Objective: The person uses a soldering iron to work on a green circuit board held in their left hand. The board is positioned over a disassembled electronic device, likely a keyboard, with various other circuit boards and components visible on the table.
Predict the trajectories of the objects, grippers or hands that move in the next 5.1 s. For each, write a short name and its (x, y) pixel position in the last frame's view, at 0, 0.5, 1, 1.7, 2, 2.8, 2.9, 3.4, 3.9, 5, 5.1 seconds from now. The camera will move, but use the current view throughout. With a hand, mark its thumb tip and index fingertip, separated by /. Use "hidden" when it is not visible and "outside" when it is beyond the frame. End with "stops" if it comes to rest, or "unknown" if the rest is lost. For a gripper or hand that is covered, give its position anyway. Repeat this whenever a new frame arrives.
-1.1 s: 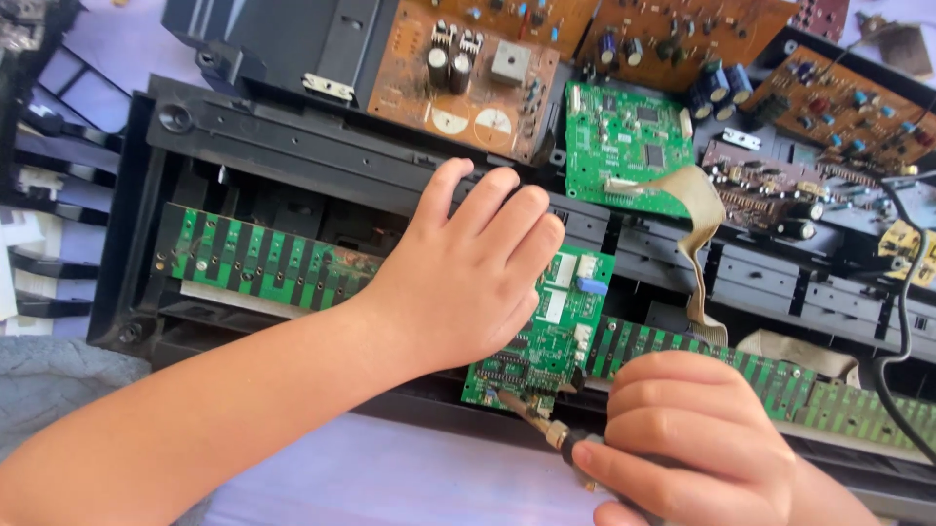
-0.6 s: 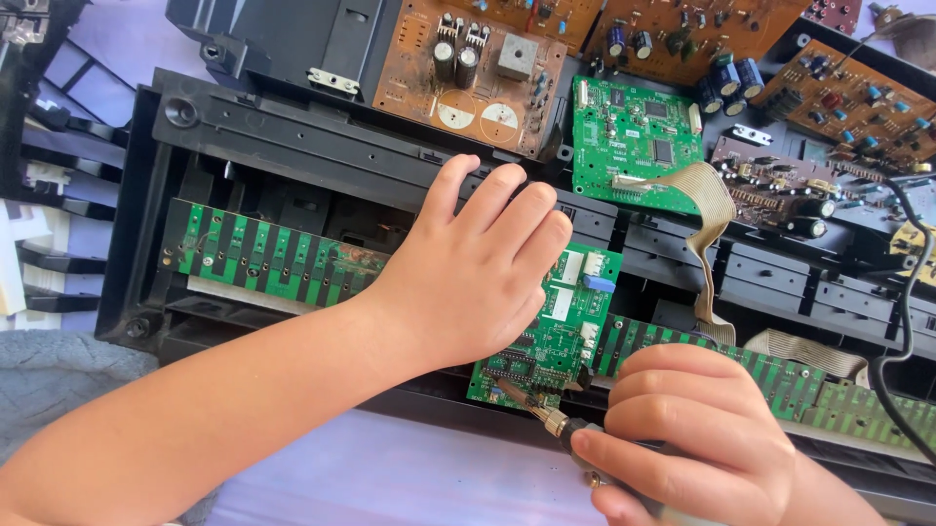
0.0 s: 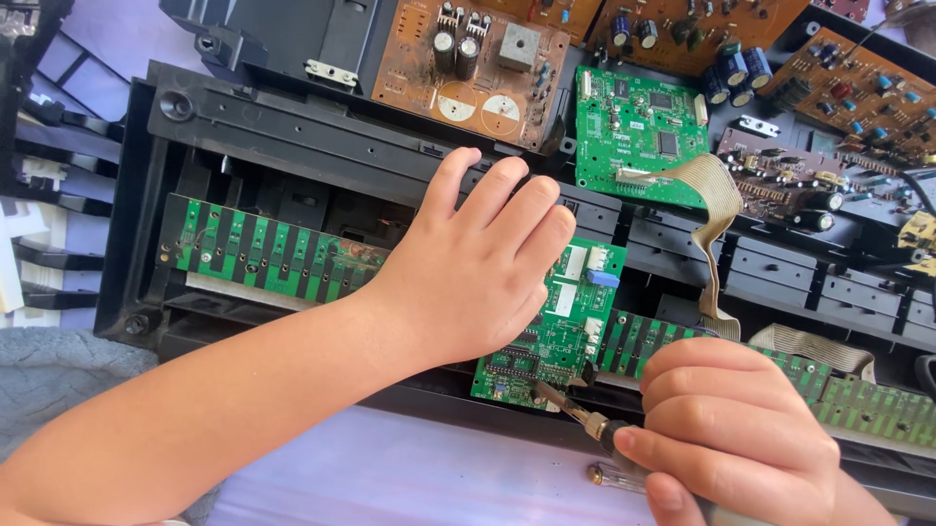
soldering iron with grey and white handle: (661, 468) (640, 461) (648, 466) (685, 477) (657, 457) (690, 430) (685, 426) (697, 417) (716, 425) (683, 436) (688, 435)
right hand: (654, 484)/(627, 450) (600, 481)/(589, 423) (623, 476)/(598, 427) (674, 509)/(635, 436) (608, 469)/(601, 406) (657, 424)/(629, 379) (644, 424)/(622, 377) (656, 384)/(629, 371) (693, 415)/(652, 376) (648, 409)/(627, 382) (656, 411)/(633, 384)

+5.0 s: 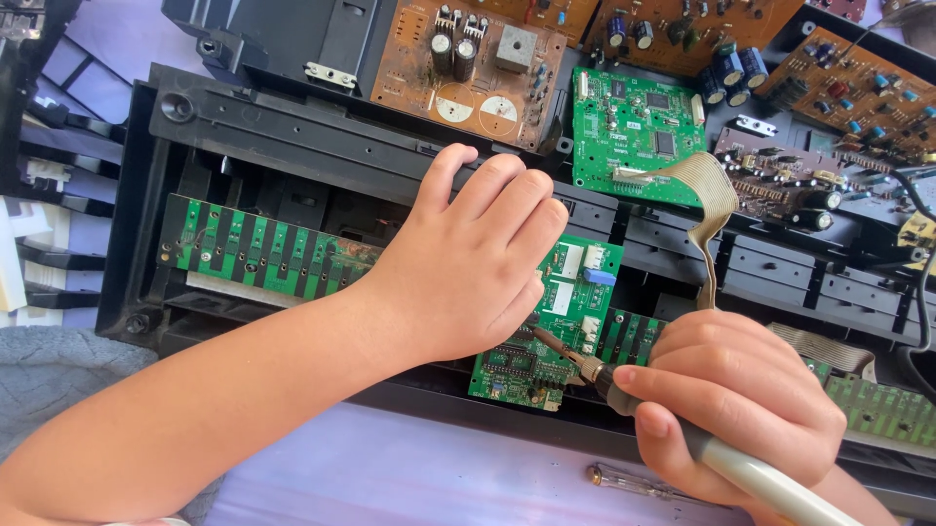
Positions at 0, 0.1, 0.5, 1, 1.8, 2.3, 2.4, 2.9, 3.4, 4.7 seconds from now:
soldering iron with grey and white handle: (680, 431) (685, 431) (706, 412) (709, 380) (672, 416) (685, 414) (681, 412) (676, 402) (633, 428) (615, 458)
left hand: (526, 261)/(543, 220) (526, 261)/(543, 220) (527, 258)/(541, 217) (524, 258)/(543, 213) (518, 258)/(539, 217) (513, 255)/(534, 223) (510, 254)/(531, 228) (499, 251)/(525, 238) (506, 252)/(536, 237) (507, 256)/(539, 239)
right hand: (645, 404)/(624, 379) (652, 406)/(630, 380) (683, 392)/(651, 358) (673, 347)/(637, 337) (626, 396)/(607, 362) (648, 409)/(632, 357) (636, 409)/(622, 357) (626, 409)/(631, 340) (566, 429)/(586, 360) (548, 480)/(569, 413)

